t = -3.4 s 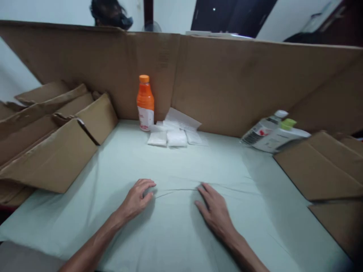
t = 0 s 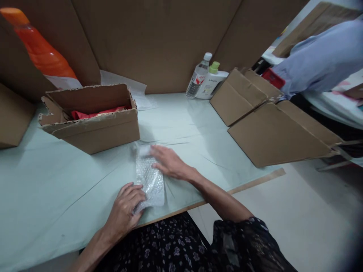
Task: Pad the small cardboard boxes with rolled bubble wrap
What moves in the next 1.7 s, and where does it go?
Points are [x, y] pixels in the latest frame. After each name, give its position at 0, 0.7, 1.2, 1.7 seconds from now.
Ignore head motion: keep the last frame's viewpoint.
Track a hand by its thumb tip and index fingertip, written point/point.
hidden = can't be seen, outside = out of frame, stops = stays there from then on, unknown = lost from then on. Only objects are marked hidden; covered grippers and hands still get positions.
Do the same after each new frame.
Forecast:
left hand: [139, 204]/[146, 203] [143, 186]/[144, 169] [142, 195]/[145, 183] [141, 194]/[146, 182]
right hand: [154, 168]/[147, 158] [170, 186]/[166, 178] [164, 190]/[160, 183] [162, 187]/[158, 180]

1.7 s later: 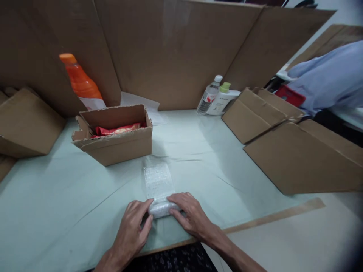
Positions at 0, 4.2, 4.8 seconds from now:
cardboard box with red snack packets: [115, 136] [178, 136] [240, 122]
bubble wrap sheet: [159, 195] [190, 148] hidden
right hand: [172, 208]/[167, 199] [196, 171]/[213, 142] [229, 154]/[244, 143]

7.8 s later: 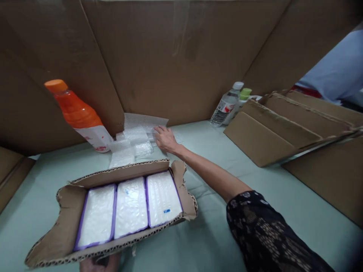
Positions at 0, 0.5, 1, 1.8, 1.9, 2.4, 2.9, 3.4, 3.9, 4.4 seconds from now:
cardboard box with white and purple packs: [116, 213] [115, 198] [115, 185] [117, 161] stops
long bubble wrap sheet: [146, 123] [186, 160] [214, 196] [204, 189] [205, 189] [166, 227] [166, 226] [161, 223] [160, 249] [169, 237]
right hand: [157, 139]/[153, 137] [200, 173]/[188, 164] [201, 220]/[191, 194] [172, 191]/[168, 172] [181, 205]/[175, 187] [139, 264]/[132, 251] [193, 221]/[183, 211] [188, 207]/[182, 204] [196, 248]/[184, 232] [202, 221]/[199, 212]

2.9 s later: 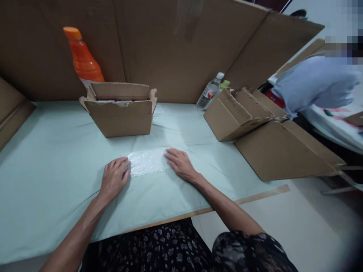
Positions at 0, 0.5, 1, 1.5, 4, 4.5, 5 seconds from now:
cardboard box with white and purple packs: [120, 110] [120, 110] [120, 110] [120, 110] [142, 116] [106, 148] [198, 156]
long bubble wrap sheet: [149, 162] [147, 161] [146, 170] [152, 168] [140, 97] [124, 138] [259, 154]
left hand: [127, 168]/[130, 163] [122, 158]/[125, 155] [107, 187]/[115, 177] [116, 174]/[113, 172] [123, 124]/[116, 117] unknown
right hand: [167, 161]/[162, 156] [165, 152]/[161, 150] [165, 169]/[159, 161] [173, 161]/[172, 157] [163, 123]/[163, 117] [152, 164]/[156, 144] [240, 185]/[246, 176]

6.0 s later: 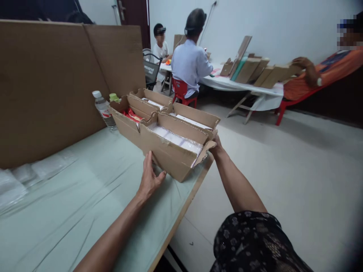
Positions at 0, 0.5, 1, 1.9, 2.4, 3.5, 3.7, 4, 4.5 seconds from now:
cardboard box with white and purple packs: [176, 147] [170, 148] [159, 148] stops
bubble wrap sheet: hidden hidden hidden hidden hidden [49, 176] [49, 216] outside outside
left hand: [165, 172]/[151, 151] [163, 187]/[161, 166] outside/[72, 271] unknown

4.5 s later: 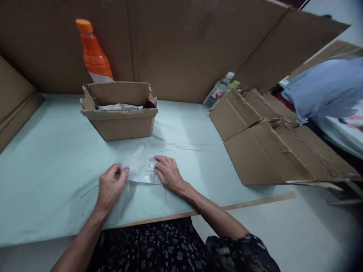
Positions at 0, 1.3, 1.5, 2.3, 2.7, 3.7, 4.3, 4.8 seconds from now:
bubble wrap sheet: [142, 168] [138, 174] [140, 177] [138, 165] [132, 165] [134, 174] [139, 178] [140, 183]
left hand: [126, 168]/[127, 170] [111, 178]/[111, 176] [111, 171]/[112, 164] [114, 156]/[117, 148] [127, 187]/[129, 168] [124, 187]/[126, 177] [122, 187]/[120, 177] [134, 188]/[120, 174]
right hand: [155, 170]/[153, 170] [159, 169]/[155, 164] [161, 180]/[154, 164] unknown

